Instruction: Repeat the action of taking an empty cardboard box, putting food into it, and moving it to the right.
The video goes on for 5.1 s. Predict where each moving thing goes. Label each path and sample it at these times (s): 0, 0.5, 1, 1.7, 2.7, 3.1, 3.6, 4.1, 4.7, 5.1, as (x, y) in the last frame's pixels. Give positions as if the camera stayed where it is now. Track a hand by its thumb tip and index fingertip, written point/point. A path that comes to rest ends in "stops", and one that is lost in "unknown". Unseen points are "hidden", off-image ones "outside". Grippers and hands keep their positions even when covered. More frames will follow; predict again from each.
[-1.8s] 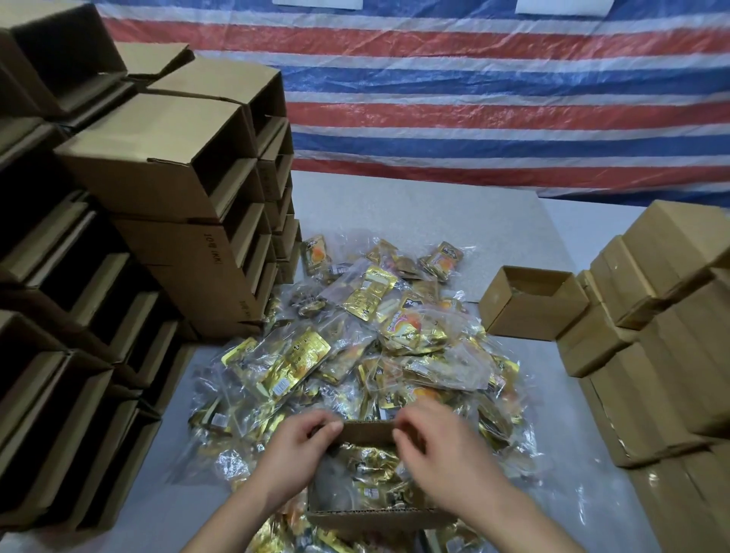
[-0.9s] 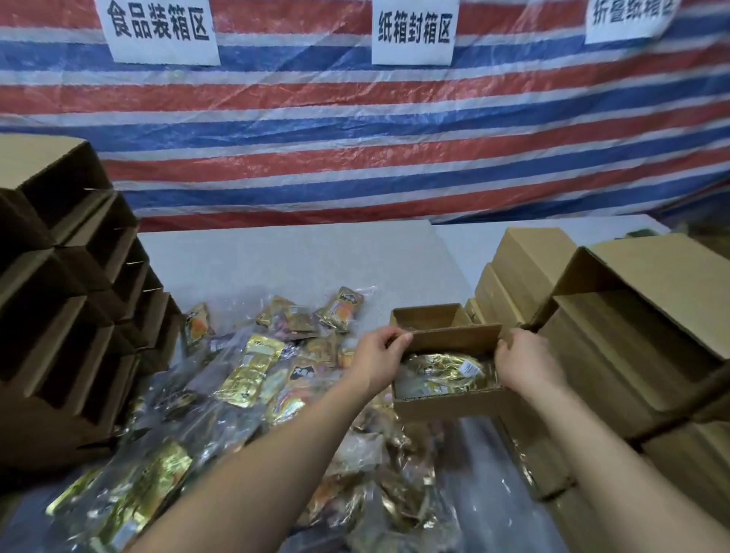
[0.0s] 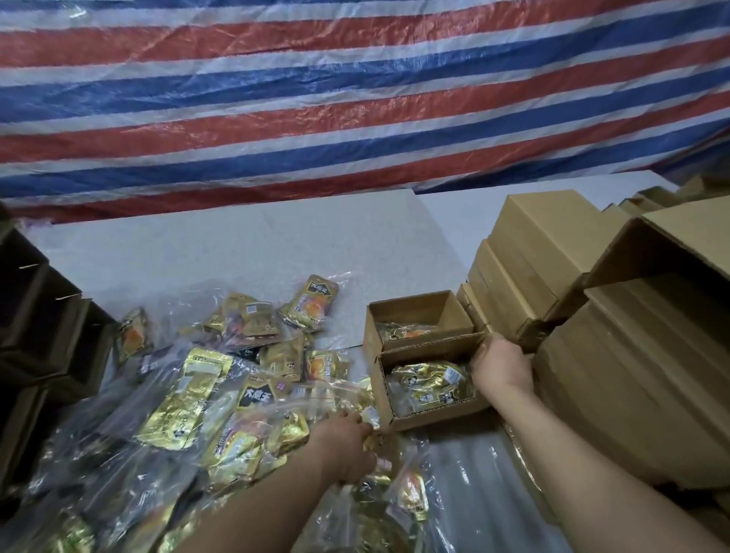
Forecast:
small open cardboard box: (431, 385) (429, 383) (440, 385) (436, 390) (413, 431) stops
left hand: (374, 454)/(368, 422) (387, 439)/(380, 412) (387, 454)/(373, 419) (369, 493)/(388, 454) outside outside outside unknown
right hand: (490, 344)/(484, 351) (473, 350)/(481, 342) (392, 411)/(410, 385) (390, 413)/(408, 398) (111, 394)/(141, 409) outside outside outside outside outside

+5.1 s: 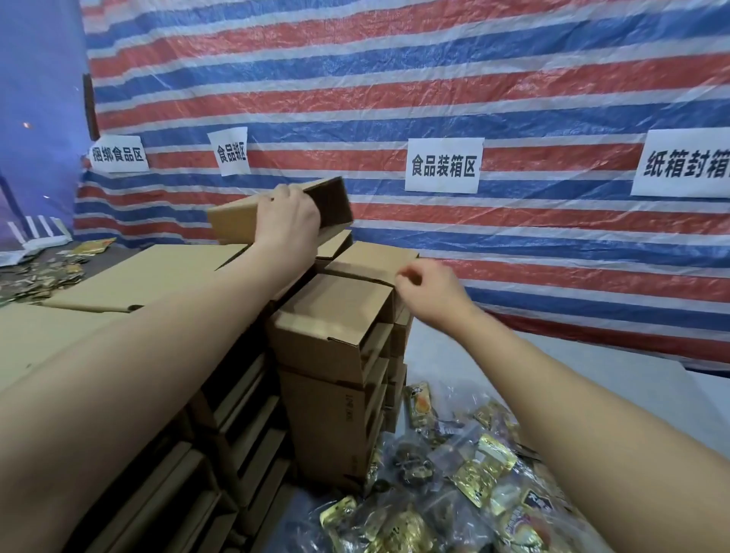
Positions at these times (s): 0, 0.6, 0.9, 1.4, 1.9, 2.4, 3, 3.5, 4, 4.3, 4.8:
small open cardboard box: (279, 217) (562, 374) outside outside outside outside outside outside outside outside outside
clear bag of gold snack packets: (401, 534) (401, 534) (401, 534) (401, 534) (405, 538) (416, 467) (541, 536) (568, 520) outside outside outside
left hand: (304, 226)/(298, 204) (502, 317)/(520, 303) (509, 490)/(515, 494) (443, 494)/(451, 508) outside/(399, 495) (435, 478)/(421, 432) (536, 492)/(504, 463) (553, 501)/(522, 449) (466, 520)/(480, 539) (466, 529)/(481, 547) (472, 532)/outside
right hand: (397, 275)/(390, 277) (603, 322)/(588, 319) (609, 537)/(607, 532) outside/(559, 542) outside/(569, 543) outside/(566, 545) outside/(596, 513) outside/(551, 481) outside outside outside

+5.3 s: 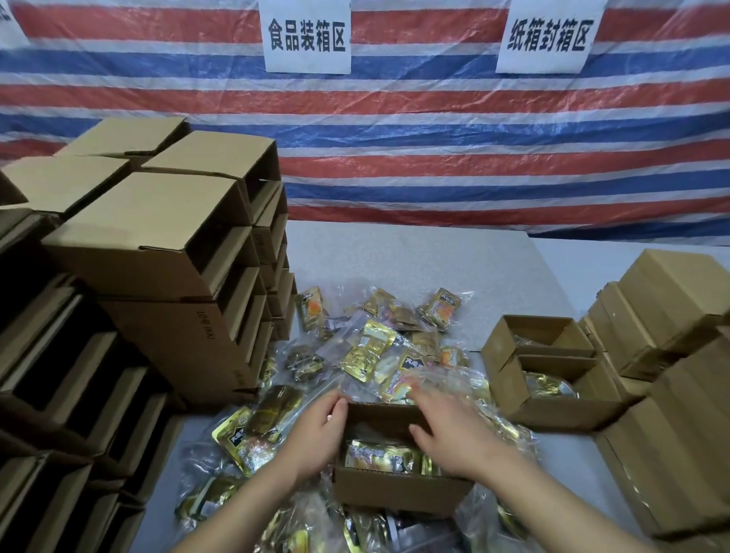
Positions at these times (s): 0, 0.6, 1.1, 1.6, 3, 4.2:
small open cardboard box: (401, 459) (404, 454) (405, 453) (412, 471) (402, 469) (496, 452)
clear bag of gold snack packets: (367, 350) (373, 341) (364, 298) (415, 365) (374, 463) (477, 447)
left hand: (344, 397)/(357, 407) (387, 380)/(363, 336) (376, 297)/(360, 289) (398, 345)/(386, 337) (355, 401)/(358, 427) (427, 368)/(432, 387)
right hand: (409, 420)/(403, 395) (426, 410)/(412, 398) (423, 396)/(413, 385) (434, 354)/(434, 332) (386, 482)/(368, 432) (536, 410)/(547, 417)

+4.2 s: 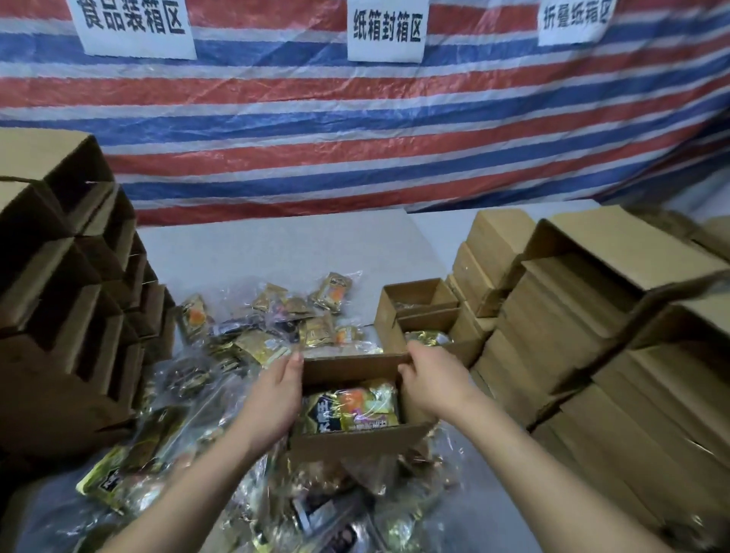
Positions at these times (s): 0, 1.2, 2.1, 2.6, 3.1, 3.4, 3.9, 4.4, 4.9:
small open cardboard box: (356, 407) (470, 385) (454, 382) (465, 384) (464, 385) (453, 387) stops
clear bag of gold snack packets: (351, 408) (473, 385) (450, 386) (452, 387) hidden hidden hidden hidden hidden
left hand: (294, 349)/(305, 366) (436, 432)/(425, 402) (414, 436)/(405, 406) (416, 434)/(406, 411) (358, 415)/(358, 396) (229, 357)/(233, 347) outside outside unknown
right hand: (398, 362)/(408, 365) (504, 348)/(506, 355) (468, 363)/(472, 357) (468, 355)/(471, 339) (436, 353)/(439, 343) (319, 319)/(312, 322) (154, 261)/(138, 261) outside outside

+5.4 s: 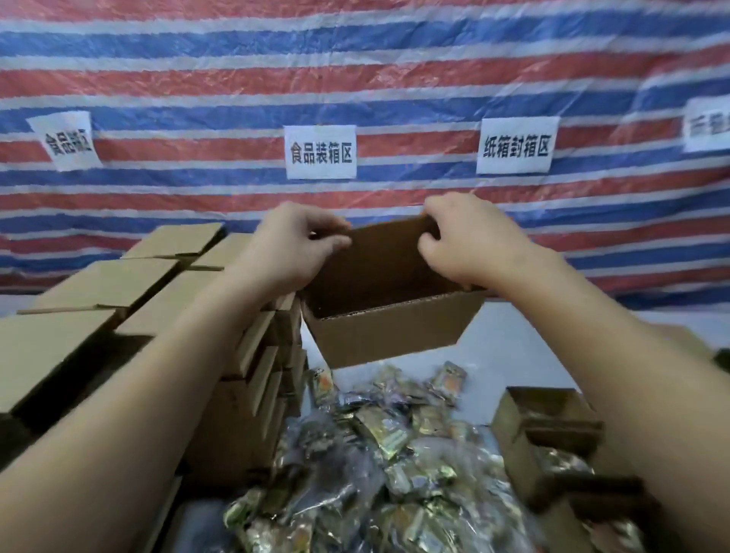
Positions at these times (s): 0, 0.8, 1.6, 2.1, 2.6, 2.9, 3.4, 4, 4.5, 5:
small open cardboard box: (388, 291) outside (393, 514) (413, 504) (413, 505) (419, 514) (406, 510) (418, 513) (419, 512) (422, 507)
clear bag of gold snack packets: (282, 488) (282, 488) (296, 483) (303, 465) (348, 405) (433, 414) (418, 433) (390, 510) (380, 506) (401, 502)
left hand: (346, 237)/(352, 228) (376, 487)/(379, 490) (308, 505)/(279, 475) (302, 465)/(304, 476) (370, 414)/(365, 409) (435, 404)/(447, 406) (356, 450)/(366, 438) (363, 455)/(375, 452) (366, 454)/(375, 450) (313, 449)/(320, 448)
right hand: (421, 227)/(436, 230) (430, 499)/(434, 500) (420, 465)/(425, 471) (439, 461)/(443, 465) (445, 440)/(444, 425) (430, 388)/(405, 400) (402, 464)/(396, 450) (401, 530)/(392, 506) (382, 508)/(382, 530) (434, 464)/(436, 456)

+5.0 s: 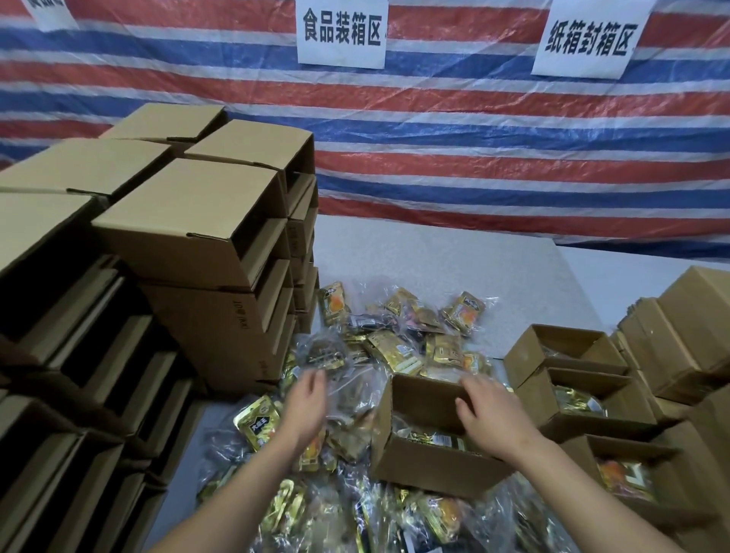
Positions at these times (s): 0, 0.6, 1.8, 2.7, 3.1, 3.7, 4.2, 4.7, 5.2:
small open cardboard box: (439, 437) (432, 437) (441, 458) (438, 451) (433, 449) (436, 442) (439, 447) (440, 442) (485, 456)
clear bag of gold snack packets: (424, 436) (415, 435) (467, 460) (467, 460) hidden hidden hidden hidden hidden
clear bag of gold snack packets: (259, 424) (268, 418) (411, 388) (517, 401) (418, 432) (408, 437) (440, 444) (443, 443) (523, 468)
left hand: (326, 370)/(333, 369) (303, 421)/(252, 435) (383, 362)/(371, 347) (393, 396)/(400, 376) (375, 388)/(391, 379) (383, 387)/(392, 375) (385, 385)/(395, 374) (396, 390)/(380, 363) (439, 387)/(441, 401)
right hand: (455, 396)/(455, 388) (449, 380)/(448, 396) (467, 362)/(453, 370) (461, 402)/(451, 369) (418, 440)/(395, 420) (405, 430)/(419, 459) (433, 398)/(450, 428) (440, 401)/(446, 415) (538, 428)/(531, 415)

